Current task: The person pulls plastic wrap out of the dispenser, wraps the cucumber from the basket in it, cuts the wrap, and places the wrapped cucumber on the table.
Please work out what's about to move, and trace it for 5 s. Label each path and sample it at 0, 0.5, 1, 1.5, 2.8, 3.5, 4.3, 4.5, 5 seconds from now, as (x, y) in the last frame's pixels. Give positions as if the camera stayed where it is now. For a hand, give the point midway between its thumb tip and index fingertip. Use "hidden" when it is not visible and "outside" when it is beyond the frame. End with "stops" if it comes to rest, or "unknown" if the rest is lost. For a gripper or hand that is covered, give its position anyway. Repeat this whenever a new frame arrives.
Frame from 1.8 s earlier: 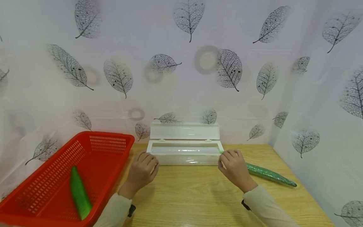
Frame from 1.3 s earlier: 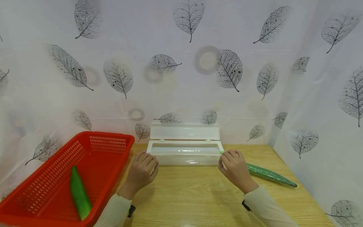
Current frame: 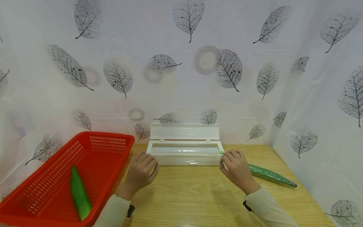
clear plastic wrap sheet: (187, 158) (187, 158) (186, 162) (186, 169) (187, 152) stops
left hand: (156, 164) (156, 164) (157, 174) (158, 185) (156, 152) stops
right hand: (223, 162) (223, 162) (221, 171) (218, 184) (224, 150) (225, 149) (226, 148) stops

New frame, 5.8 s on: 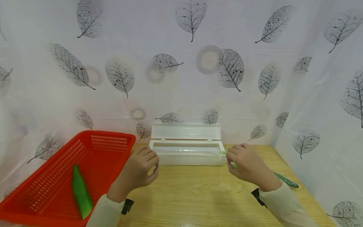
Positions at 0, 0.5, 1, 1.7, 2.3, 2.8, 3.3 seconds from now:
clear plastic wrap sheet: (190, 159) (187, 180) stops
left hand: (156, 166) (158, 198) (159, 200) (160, 198) (161, 198) (160, 196) (128, 159)
right hand: (231, 163) (221, 195) (218, 197) (217, 198) (217, 186) (221, 152) (219, 146)

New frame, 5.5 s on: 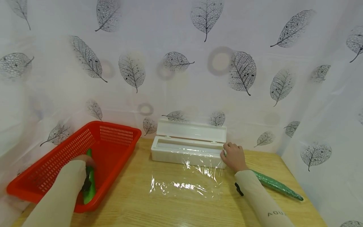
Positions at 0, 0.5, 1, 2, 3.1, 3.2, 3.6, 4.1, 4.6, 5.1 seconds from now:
green cucumber: hidden hidden hidden (112, 139) (181, 163) (183, 165) (187, 169) (189, 168) (189, 173) (186, 184)
right hand: (224, 150) (224, 149) (224, 150) (224, 149) (225, 149) (224, 148) (207, 165) (205, 173) (205, 176) (200, 188)

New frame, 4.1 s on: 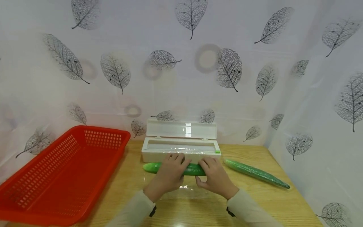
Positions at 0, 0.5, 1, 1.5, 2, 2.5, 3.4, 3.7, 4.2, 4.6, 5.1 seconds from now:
green cucumber: (181, 169) (182, 173) (179, 185) (178, 187) (179, 186) (180, 185) (180, 185) (180, 184) (181, 184) (181, 182) (182, 181)
clear plastic wrap sheet: (184, 180) (184, 180) (184, 180) (184, 180) (184, 180) (180, 174) (181, 173) (181, 173) (181, 172) (181, 170) (182, 168)
left hand: (185, 169) (170, 174) (167, 186) (167, 189) (173, 187) (173, 186) (174, 185) (176, 188) (174, 184) (174, 181) (173, 179)
right hand: (197, 171) (198, 175) (194, 187) (193, 189) (202, 187) (213, 195) (212, 191) (211, 189) (211, 185) (211, 179) (201, 181)

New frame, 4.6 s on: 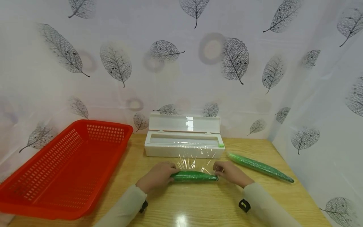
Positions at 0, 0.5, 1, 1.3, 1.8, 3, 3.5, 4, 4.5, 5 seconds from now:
green cucumber: (185, 177) (185, 175) (185, 175) (185, 175) (186, 174) (183, 172) (184, 171) (185, 170) stops
left hand: (177, 176) (177, 174) (177, 172) (172, 168) (177, 172) (177, 172) (178, 169) (178, 169) (177, 168) (176, 167)
right hand: (214, 173) (204, 176) (195, 174) (196, 174) (196, 172) (193, 173) (192, 172) stops

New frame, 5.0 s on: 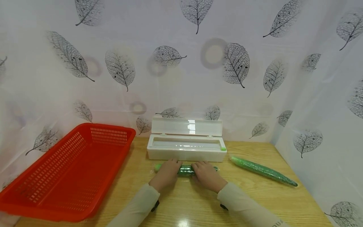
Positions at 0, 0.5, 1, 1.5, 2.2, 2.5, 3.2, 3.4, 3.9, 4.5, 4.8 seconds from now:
right hand: (192, 173) (194, 173) (195, 172) (203, 174) (203, 173) (203, 172) (201, 168) stops

